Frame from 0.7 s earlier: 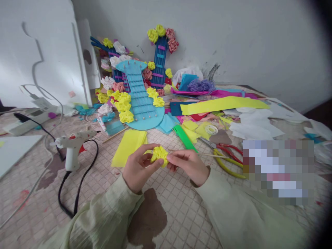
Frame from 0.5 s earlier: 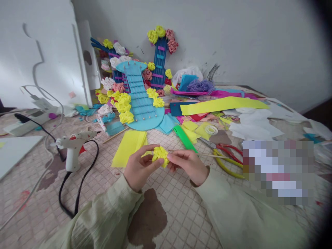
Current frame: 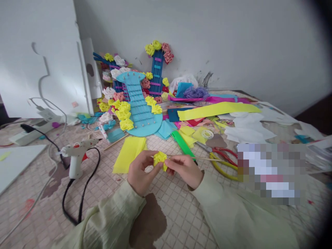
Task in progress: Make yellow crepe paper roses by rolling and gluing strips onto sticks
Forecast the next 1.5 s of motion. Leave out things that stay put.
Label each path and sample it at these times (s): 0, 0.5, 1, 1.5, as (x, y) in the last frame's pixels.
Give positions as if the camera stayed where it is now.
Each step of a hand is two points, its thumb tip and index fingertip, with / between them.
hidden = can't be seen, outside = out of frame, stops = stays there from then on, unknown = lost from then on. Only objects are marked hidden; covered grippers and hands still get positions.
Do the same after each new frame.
yellow crepe paper rose: (160, 160) (164, 161) (166, 129) (152, 143)
left hand: (161, 163)/(158, 153) (162, 164)/(162, 157) (156, 159)/(152, 154) (170, 181)/(168, 174)
right hand: (164, 160)/(167, 171) (163, 165)/(167, 172) (168, 135)/(172, 136) (166, 130)/(170, 138)

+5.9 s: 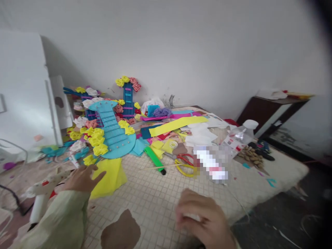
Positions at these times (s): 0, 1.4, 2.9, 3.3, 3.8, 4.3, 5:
yellow crepe paper strip: hidden (94, 189) (140, 164) (140, 167) (143, 168) (145, 171) (142, 184)
right hand: (179, 226)/(173, 223) (163, 207)/(160, 211) (152, 161)/(153, 164) (150, 162)/(151, 162) (151, 160)/(152, 155) (151, 159)/(152, 155) (147, 167)/(145, 162)

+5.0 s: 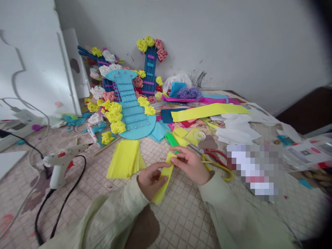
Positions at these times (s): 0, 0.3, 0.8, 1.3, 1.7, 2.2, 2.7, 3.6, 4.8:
thin wooden stick: (201, 162) (201, 161) (195, 162) (193, 160) (192, 161) (189, 161) (184, 161) stops
yellow crepe paper strip: (164, 177) (163, 178) (162, 174) (162, 175) (164, 176) (160, 177) (153, 169) (156, 180) (155, 181)
left hand: (169, 177)/(172, 167) (167, 177)/(171, 166) (165, 175)/(166, 161) (161, 169)/(163, 160) (161, 168)/(164, 160) (161, 168)/(163, 161) (154, 159)/(156, 154) (158, 162)/(157, 155) (158, 164)/(158, 156)
right hand: (171, 159)/(168, 151) (172, 158)/(172, 150) (168, 162)/(168, 163) (165, 169)/(165, 173) (164, 168)/(165, 175) (160, 174)/(163, 180) (155, 183)/(160, 191) (282, 191)/(284, 181) (268, 190)/(273, 182)

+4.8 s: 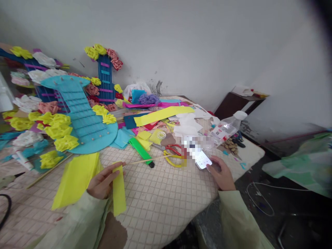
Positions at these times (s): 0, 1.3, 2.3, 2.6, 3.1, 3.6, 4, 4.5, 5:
right hand: (208, 165)/(210, 158) (207, 158)/(206, 153) (208, 154)/(206, 150) (202, 152)/(199, 143) (200, 150)/(196, 141) (214, 161)/(205, 164) (214, 162)/(209, 154) (214, 161)/(206, 157) (212, 160)/(205, 155)

